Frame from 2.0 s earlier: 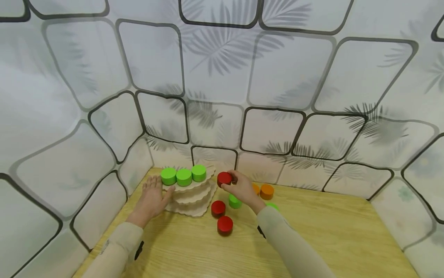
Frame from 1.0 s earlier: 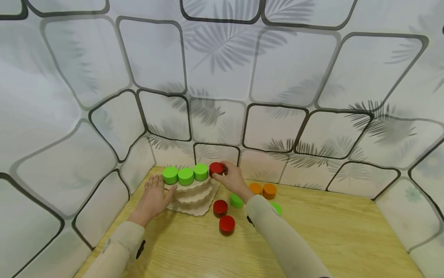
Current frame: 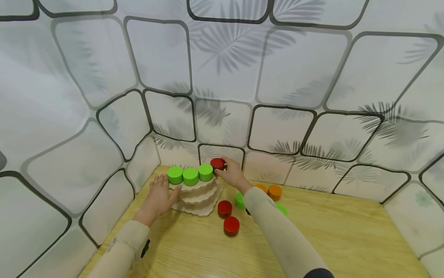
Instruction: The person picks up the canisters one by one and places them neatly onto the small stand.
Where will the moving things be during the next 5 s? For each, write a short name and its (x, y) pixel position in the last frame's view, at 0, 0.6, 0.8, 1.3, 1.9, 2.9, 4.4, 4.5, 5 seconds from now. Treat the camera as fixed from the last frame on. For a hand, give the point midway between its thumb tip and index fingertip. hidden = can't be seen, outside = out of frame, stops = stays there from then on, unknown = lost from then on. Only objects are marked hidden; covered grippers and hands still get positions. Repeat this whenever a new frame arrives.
right hand: (218, 163) (217, 163) (217, 163) (220, 163) (232, 178) (238, 215) (232, 224) (232, 225) (230, 219)

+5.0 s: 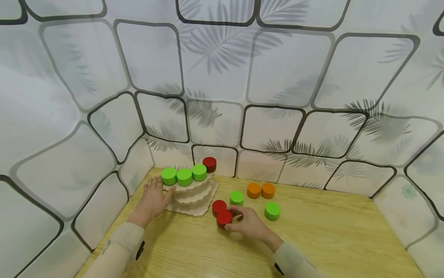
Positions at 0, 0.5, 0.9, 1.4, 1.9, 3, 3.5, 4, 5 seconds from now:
red round canister: (224, 219) (209, 208) (198, 204) (192, 201) (189, 198) (185, 195) stops
right hand: (225, 217) (209, 208) (197, 204) (190, 201) (189, 197) (184, 196) (185, 194) (187, 194) (208, 195)

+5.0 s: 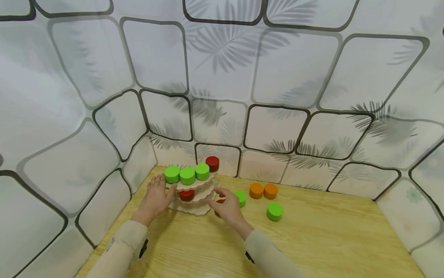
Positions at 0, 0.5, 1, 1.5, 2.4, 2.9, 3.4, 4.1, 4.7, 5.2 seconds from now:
red round canister: (220, 206) (220, 206) (221, 207) (221, 208) (221, 207) (219, 203) (213, 199) (205, 194) (203, 193) (202, 192)
right hand: (211, 194) (219, 200) (221, 204) (222, 206) (222, 207) (219, 202) (213, 198) (205, 194) (202, 193) (201, 191)

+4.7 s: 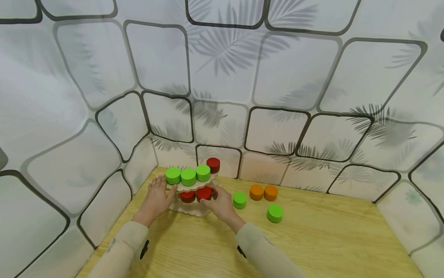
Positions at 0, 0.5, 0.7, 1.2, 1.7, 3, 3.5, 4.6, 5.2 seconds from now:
right hand: (203, 194) (201, 192) (201, 191) (200, 191) (199, 192) (204, 192) (222, 190) (239, 193) (240, 196)

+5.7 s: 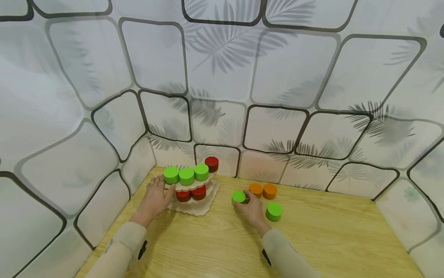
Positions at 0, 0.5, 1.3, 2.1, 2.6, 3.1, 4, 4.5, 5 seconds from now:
green round canister: (239, 198) (238, 198) (231, 194) (222, 188) (218, 187) (216, 186) (215, 185) (213, 183) (212, 182)
right hand: (239, 196) (238, 197) (232, 192) (222, 187) (217, 185) (215, 186) (215, 184) stops

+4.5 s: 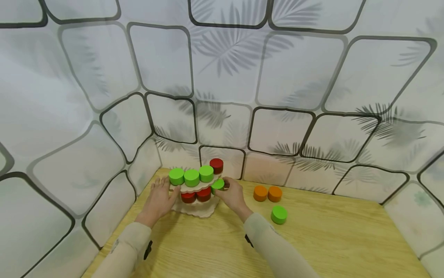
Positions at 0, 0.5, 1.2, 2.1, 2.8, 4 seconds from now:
right hand: (217, 185) (217, 184) (215, 183) (216, 183) (231, 186) (279, 204)

